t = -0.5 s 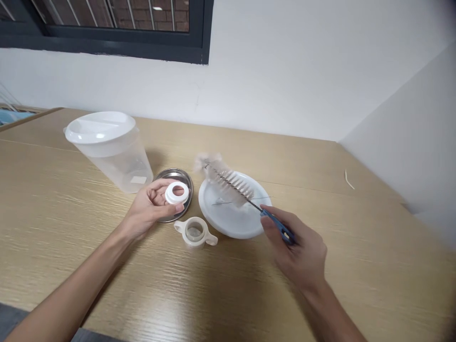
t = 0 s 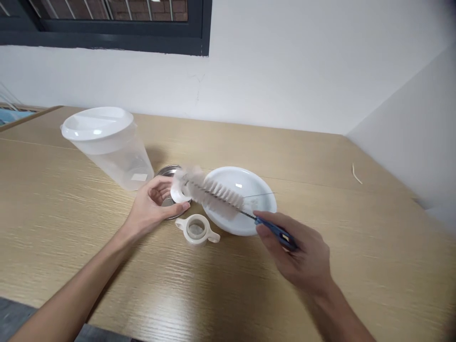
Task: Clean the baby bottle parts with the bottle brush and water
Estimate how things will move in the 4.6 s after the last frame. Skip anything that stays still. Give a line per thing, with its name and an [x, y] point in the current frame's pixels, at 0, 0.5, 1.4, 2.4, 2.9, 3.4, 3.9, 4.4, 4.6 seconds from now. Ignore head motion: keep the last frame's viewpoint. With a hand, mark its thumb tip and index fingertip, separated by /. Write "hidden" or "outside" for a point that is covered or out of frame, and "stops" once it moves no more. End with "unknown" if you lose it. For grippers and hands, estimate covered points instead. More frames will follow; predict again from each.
blue-handled bottle brush: [232, 205] [238, 201] [255, 189] [274, 184] [275, 186] [280, 187] [343, 162] stops
white bottle collar ring: [180, 192] [179, 190] [162, 174] [165, 173] [173, 173] stops
left hand: [190, 205]/[180, 185] [187, 202]/[178, 177] [170, 182]/[161, 163] [174, 179]/[164, 165] [178, 179]/[171, 170] [180, 176]/[170, 171] [253, 199]/[236, 204] [254, 202]/[254, 198] [256, 209]/[256, 196]
right hand: [263, 222]/[257, 214] [263, 220]/[257, 213] [273, 211]/[272, 203] [289, 208]/[291, 201] [289, 211]/[291, 203] [296, 209]/[295, 201] [349, 193]/[340, 187] stops

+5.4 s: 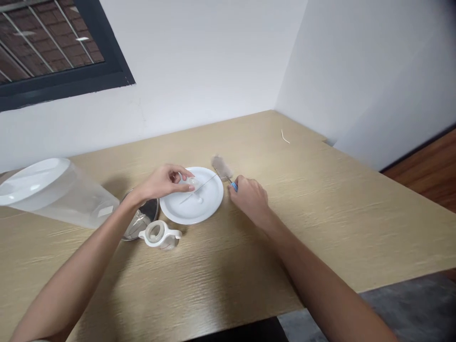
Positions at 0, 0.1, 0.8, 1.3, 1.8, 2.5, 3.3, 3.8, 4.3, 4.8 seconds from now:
blue-handled bottle brush: [228, 177] [226, 178] [218, 185] stops
clear weighted bottle straw with valve disc: [192, 183] [189, 183] [116, 158] [101, 190] [131, 203] [139, 204] [136, 208] stops
thin wire straw brush: [199, 188] [199, 188] [199, 188] [197, 189] [153, 167] [103, 178] [124, 190] [128, 193] [127, 192] [121, 183]
left hand: [195, 188]/[193, 181] [189, 186]/[188, 179] [104, 157]/[111, 147] [92, 192]/[100, 182] [134, 211]/[122, 200] [140, 213]/[132, 199] [137, 214]/[133, 200] [135, 211]/[130, 197] [136, 214]/[131, 200] [135, 216]/[131, 201]
right hand: [232, 187]/[233, 189] [229, 188]/[231, 191] [233, 158]/[233, 173] [217, 171]/[224, 177] [173, 128]/[186, 140] [131, 137]/[143, 148] [117, 170]/[132, 179] [116, 183]/[130, 190] [119, 179]/[132, 187] [121, 156]/[141, 168]

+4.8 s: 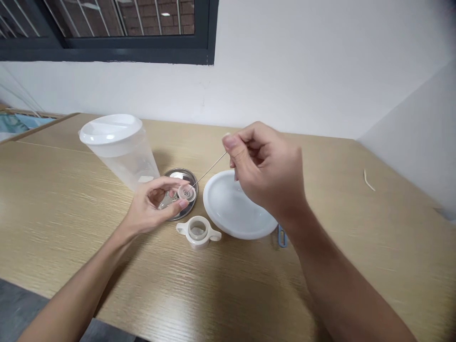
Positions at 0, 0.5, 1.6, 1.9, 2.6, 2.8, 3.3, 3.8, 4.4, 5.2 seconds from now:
clear weighted bottle straw with valve disc: [186, 194] [181, 186] [182, 188] [184, 190] [185, 194] [185, 194] [181, 191] [179, 187] [182, 191] [181, 191]
thin wire straw brush: [211, 167] [224, 153] [194, 177] [193, 179] [203, 175] [208, 173] [210, 169] [226, 161] [212, 175] [191, 180]
left hand: [189, 201]/[188, 184] [183, 197]/[180, 176] [185, 196]/[183, 177] [188, 196]/[184, 179] [188, 201]/[188, 184] [186, 203]/[187, 184] [182, 201]/[182, 181] [180, 197]/[178, 177] [183, 200]/[182, 180] [185, 197]/[181, 178]
right hand: [225, 136]/[233, 157] [272, 107]/[271, 135] [201, 160]/[208, 174] [196, 165]/[202, 176] [211, 151]/[220, 168] [219, 144]/[228, 164] [233, 133]/[240, 158] [281, 105]/[283, 135] [231, 142]/[239, 167] [193, 166]/[203, 179]

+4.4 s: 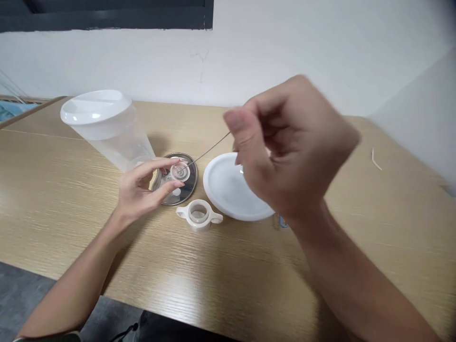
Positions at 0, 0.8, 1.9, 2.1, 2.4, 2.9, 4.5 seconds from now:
thin wire straw brush: [212, 148] [190, 161] [235, 128] [239, 125] [230, 132] [200, 156] [245, 125]
right hand: [235, 104]/[244, 138] [189, 144]/[202, 158] [282, 58]/[287, 103] [309, 35]/[309, 96] [274, 69]/[277, 111] [206, 129]/[216, 148] [315, 38]/[314, 92]

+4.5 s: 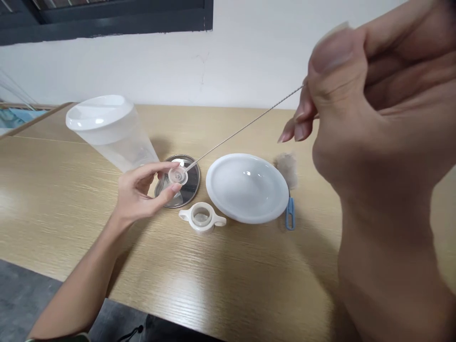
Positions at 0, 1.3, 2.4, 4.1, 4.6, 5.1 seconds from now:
thin wire straw brush: [246, 126] [190, 171] [204, 161] [240, 123] [236, 129] [230, 136]
left hand: [178, 187]/[177, 166] [185, 189]/[183, 168] [182, 193]/[182, 169] [168, 180]/[169, 155] [171, 184]/[171, 157] [173, 186]/[173, 158]
right hand: [319, 33]/[319, 91] [182, 162]/[196, 172] [211, 134]/[223, 155] unknown

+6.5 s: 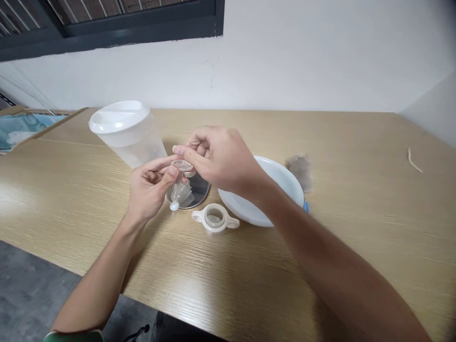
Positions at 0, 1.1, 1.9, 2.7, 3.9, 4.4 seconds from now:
clear weighted bottle straw with valve disc: [180, 175] [188, 180] [187, 181] [190, 180] [187, 175] [186, 175]
thin wire straw brush: [179, 169] [201, 151] [229, 131] [224, 131] [187, 162] [187, 163]
left hand: [179, 169]/[183, 156] [192, 188]/[193, 169] [190, 190]/[189, 170] [194, 190]/[192, 168] [191, 174]/[186, 160] [189, 175]/[185, 160]
right hand: [176, 149]/[190, 163] [208, 93]/[220, 120] [316, 2]/[304, 55] [280, 19]/[290, 85] [179, 146]/[192, 157] [179, 138]/[196, 155]

